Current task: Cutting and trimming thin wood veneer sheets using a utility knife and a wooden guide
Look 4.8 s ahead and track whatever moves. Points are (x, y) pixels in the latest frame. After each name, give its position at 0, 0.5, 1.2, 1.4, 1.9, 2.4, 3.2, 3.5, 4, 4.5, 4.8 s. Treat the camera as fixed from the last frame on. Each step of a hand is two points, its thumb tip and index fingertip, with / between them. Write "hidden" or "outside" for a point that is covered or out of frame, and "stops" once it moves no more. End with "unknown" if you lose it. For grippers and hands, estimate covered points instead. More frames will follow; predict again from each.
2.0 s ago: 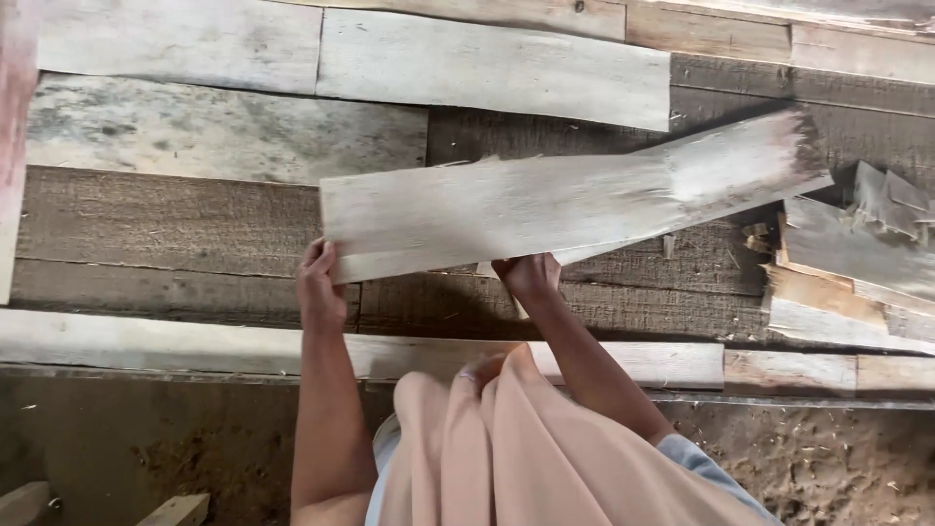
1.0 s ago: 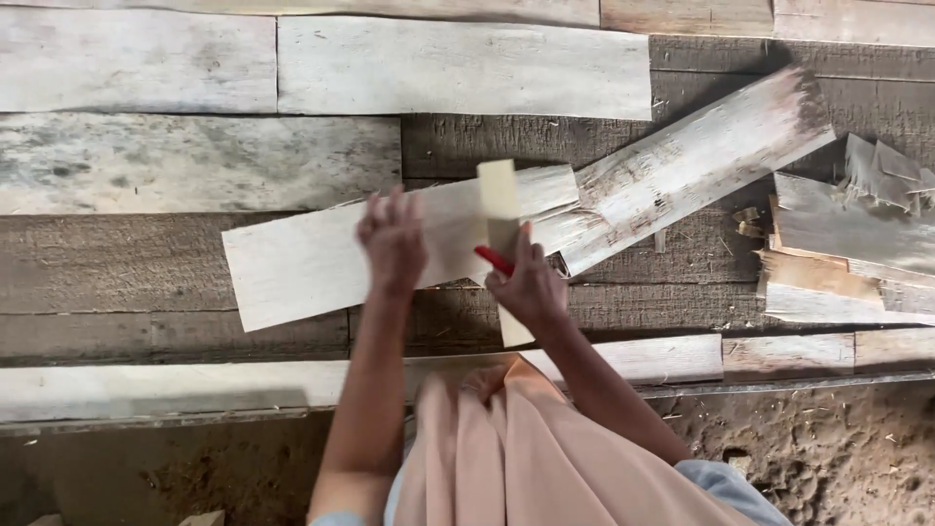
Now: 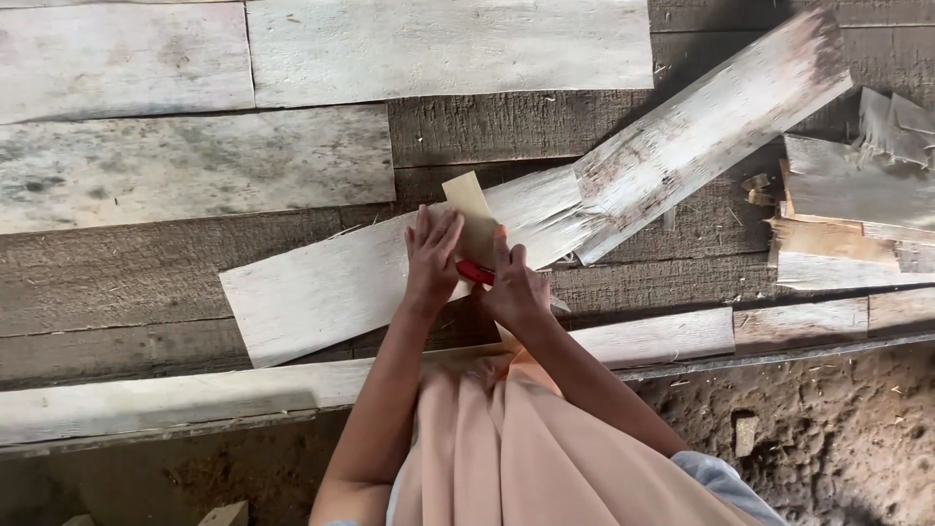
red utility knife: (479, 275) (495, 284) (520, 276) (494, 299) (493, 299) (498, 295) (565, 243) (602, 234) (571, 274) (552, 274) (506, 239)
left hand: (446, 255)/(463, 215) (484, 267)/(463, 220) (487, 263)/(468, 217) (491, 263)/(471, 215) (491, 270)/(470, 218) (490, 273)/(476, 221) stops
right hand: (477, 286)/(503, 227) (488, 300)/(510, 247) (517, 291)/(521, 267) (487, 316)/(510, 279) (493, 322)/(513, 271) (489, 315)/(517, 268) (551, 252)/(562, 242) (604, 216)/(602, 210) (577, 301)/(570, 266) (556, 293)/(565, 288) (512, 261)/(510, 220)

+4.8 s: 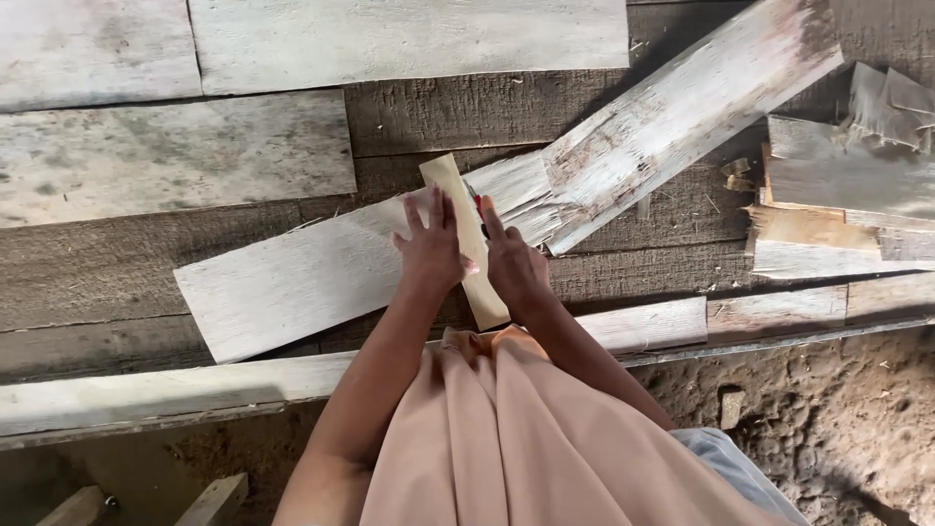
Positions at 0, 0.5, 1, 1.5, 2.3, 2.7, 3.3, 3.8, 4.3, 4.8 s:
red utility knife: (485, 219) (476, 211) (494, 265) (516, 272) (476, 244) (510, 235) (487, 212) (482, 215) (495, 265) (513, 296)
left hand: (470, 262)/(448, 197) (467, 265)/(446, 194) (469, 264)/(447, 188) (469, 262)/(448, 188) (449, 265)/(450, 190) (476, 265)/(450, 190) (474, 268)/(453, 194) (471, 269)/(452, 195) (458, 269)/(448, 196) (473, 266)/(448, 191)
right hand: (491, 243)/(489, 199) (482, 242)/(480, 199) (508, 300)/(497, 252) (508, 302)/(521, 270) (462, 283)/(483, 249) (500, 266)/(509, 248) (489, 241)/(495, 200) (489, 246)/(482, 203) (510, 305)/(499, 256) (525, 335)/(515, 289)

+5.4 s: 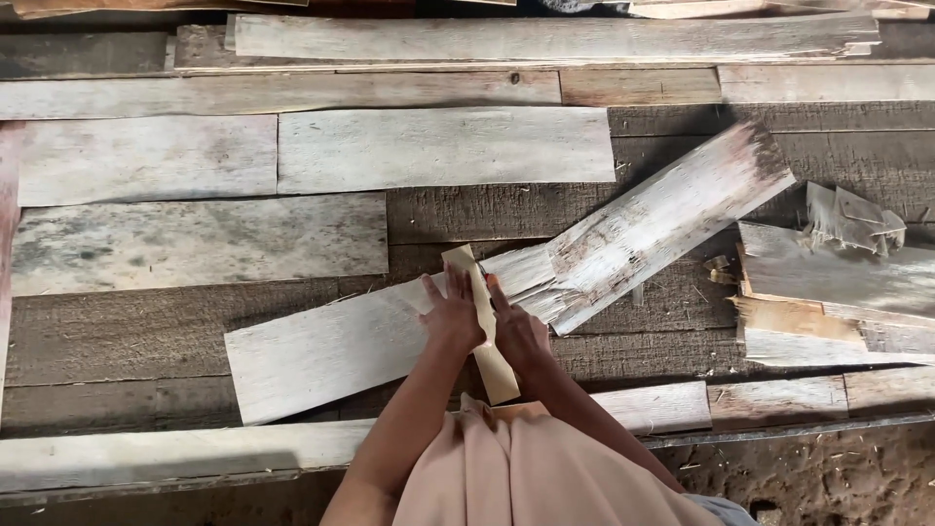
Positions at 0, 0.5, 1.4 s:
red utility knife: (489, 285) (501, 319) (500, 299)
right hand: (498, 315)/(493, 279) (519, 359)/(503, 313) (508, 327)/(501, 286)

